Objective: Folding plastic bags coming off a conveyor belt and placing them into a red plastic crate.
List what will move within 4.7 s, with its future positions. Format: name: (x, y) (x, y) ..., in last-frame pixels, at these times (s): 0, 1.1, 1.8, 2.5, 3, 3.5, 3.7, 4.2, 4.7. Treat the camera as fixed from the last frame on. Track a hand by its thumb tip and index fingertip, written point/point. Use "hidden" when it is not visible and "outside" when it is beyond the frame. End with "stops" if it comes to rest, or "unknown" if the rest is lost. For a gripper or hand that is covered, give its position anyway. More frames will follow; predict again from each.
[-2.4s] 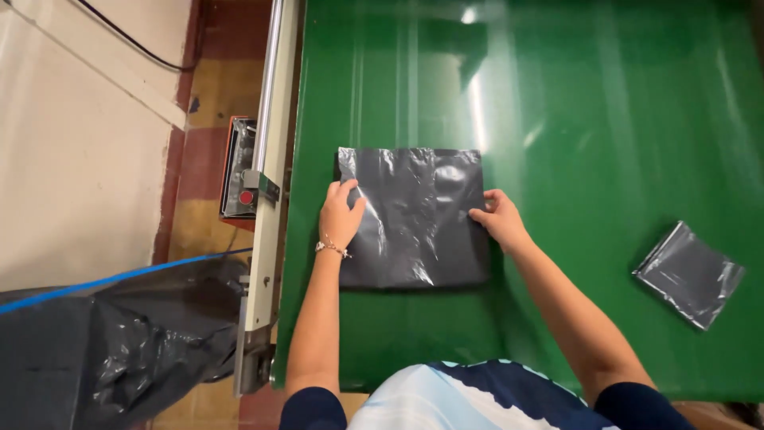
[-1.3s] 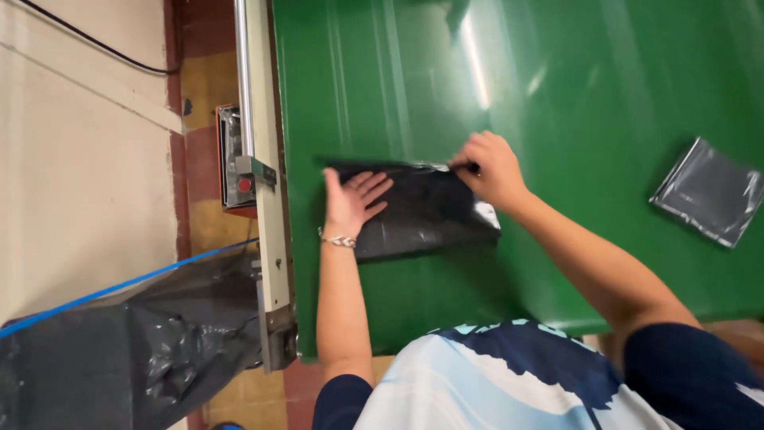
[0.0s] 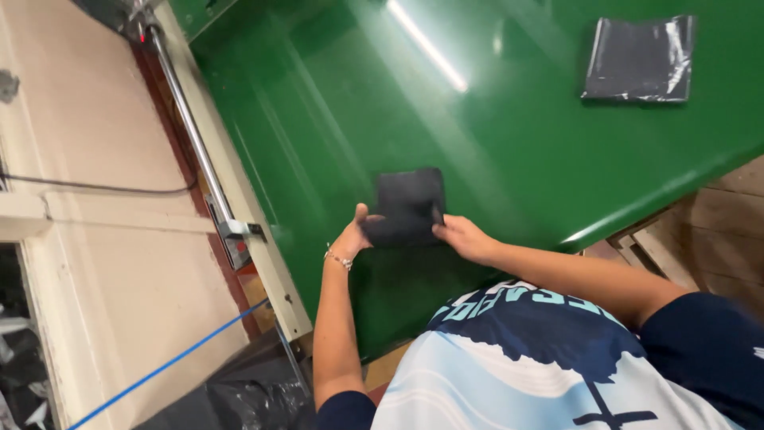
black plastic bag: (407, 209) (704, 15) (691, 21) outside hidden hidden outside outside hidden
black plastic bag: (639, 60) hidden (625, 65) outside hidden hidden hidden hidden hidden
left hand: (368, 205)/(393, 227) (586, 55)/(567, 63) (589, 57)/(566, 57) outside outside outside outside outside (748, 247)/(738, 239)
right hand: (432, 233)/(426, 234) (661, 51)/(697, 6) (656, 54)/(681, 13) outside outside outside outside unknown

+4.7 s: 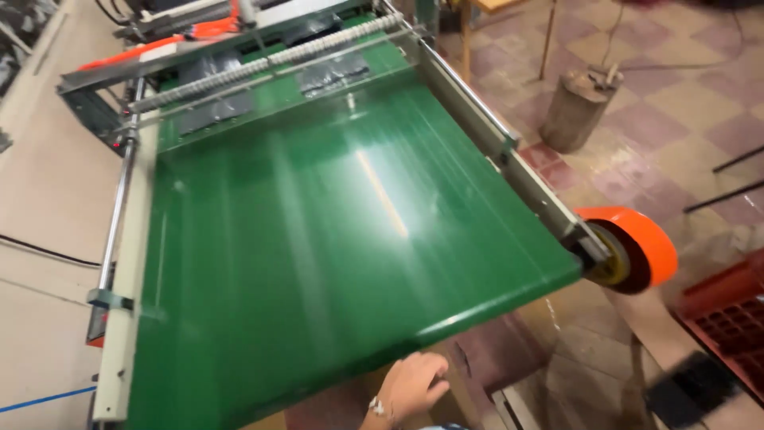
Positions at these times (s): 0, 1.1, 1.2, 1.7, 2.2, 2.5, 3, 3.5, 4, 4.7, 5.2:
black plastic bag: (331, 69) (331, 69) (331, 69) (331, 69) (331, 69) (331, 69) (331, 69) (388, 205) (405, 238) (401, 217) (391, 210)
right hand: (653, 333)/(661, 317) (385, 398)/(379, 386) unknown

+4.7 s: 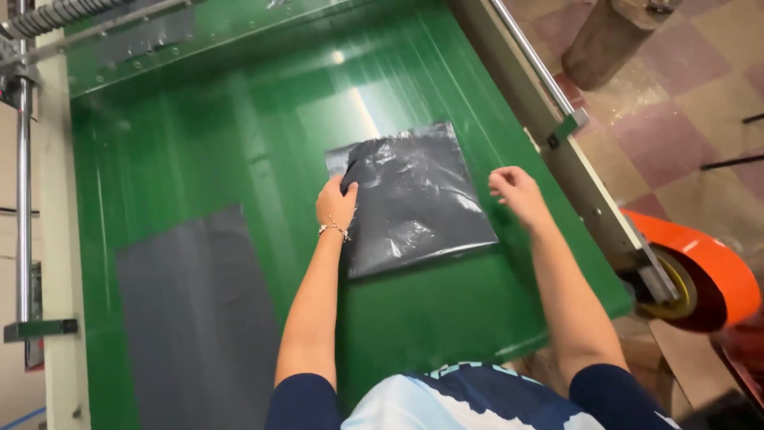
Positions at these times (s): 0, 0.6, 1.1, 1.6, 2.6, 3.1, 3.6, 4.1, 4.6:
black plastic bag: (412, 197) (398, 183) (398, 182) (407, 218) (409, 215) (407, 226) (431, 236) (452, 231) (446, 236)
left hand: (356, 186)/(348, 184) (350, 172)/(329, 155) (378, 185)/(388, 184) (335, 233)/(331, 223) (378, 234)/(376, 221) (394, 276)/(381, 242) (422, 291)/(410, 291) (420, 228)/(410, 232) (393, 269)/(379, 261)
right hand: (492, 177)/(495, 176) (438, 161)/(466, 144) (449, 152)/(450, 142) (475, 210)/(462, 198) (449, 216)/(442, 198) (428, 219)/(437, 182) (415, 298)/(408, 281) (470, 251)/(463, 250) (481, 274)/(484, 269)

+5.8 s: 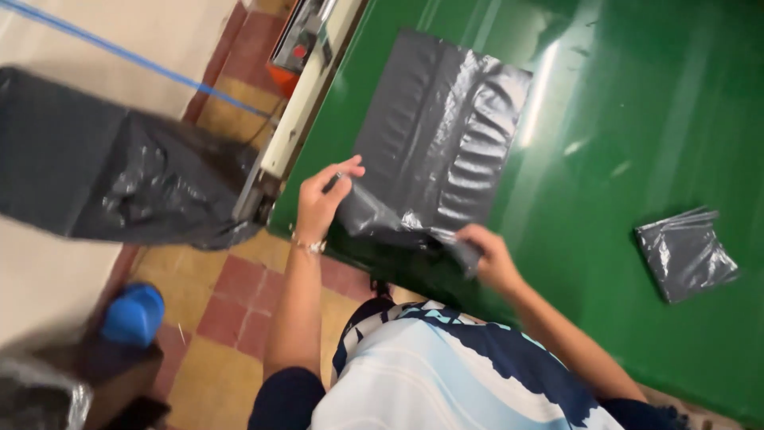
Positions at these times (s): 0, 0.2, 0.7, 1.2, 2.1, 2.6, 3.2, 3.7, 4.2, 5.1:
black plastic bag: (685, 253) (685, 253) (685, 253) (685, 253) (685, 253) (685, 253) (685, 253) (685, 253) (685, 253) (669, 244)
black plastic bag: (432, 149) (446, 133) (450, 132) (448, 125) (429, 146) (419, 143) (435, 171) (439, 168) (619, 225) (638, 227)
left hand: (353, 179)/(360, 178) (379, 82)/(393, 85) (416, 84)/(415, 59) (463, 91)/(459, 77) (426, 136)/(427, 104) (384, 162)/(387, 132) (412, 134)/(410, 174) (439, 145)/(432, 137) (642, 202)/(631, 193) (666, 217)/(658, 196)
right hand: (461, 250)/(453, 239) (511, 157)/(512, 149) (527, 97)/(541, 93) (508, 83)/(517, 75) (438, 163)/(445, 142) (459, 154)/(495, 124) (436, 207)/(429, 211) (449, 186)/(446, 184) (656, 265)/(708, 258) (693, 268)/(726, 265)

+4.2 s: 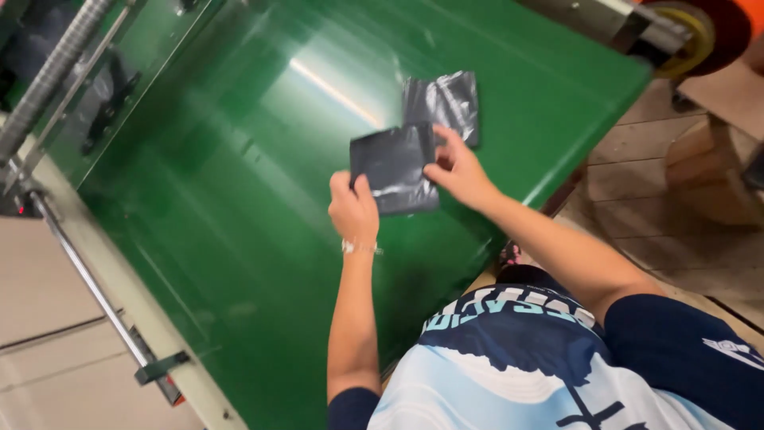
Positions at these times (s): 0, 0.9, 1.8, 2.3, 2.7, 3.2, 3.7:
black plastic bag: (444, 107) (433, 123) (586, 242) hidden hidden hidden hidden
black plastic bag: (395, 170) (431, 118) (583, 252) (744, 273) outside outside hidden
left hand: (358, 176)/(351, 179) (411, 113)/(391, 114) (554, 235)/(537, 208) (707, 299)/(695, 307) (741, 306)/(741, 306) (701, 314)/(699, 312) (542, 342)/(541, 340)
right hand: (424, 173)/(429, 128) (457, 115)/(467, 80) (635, 249)/(634, 228) outside/(761, 263) outside outside (605, 246)/(621, 208)

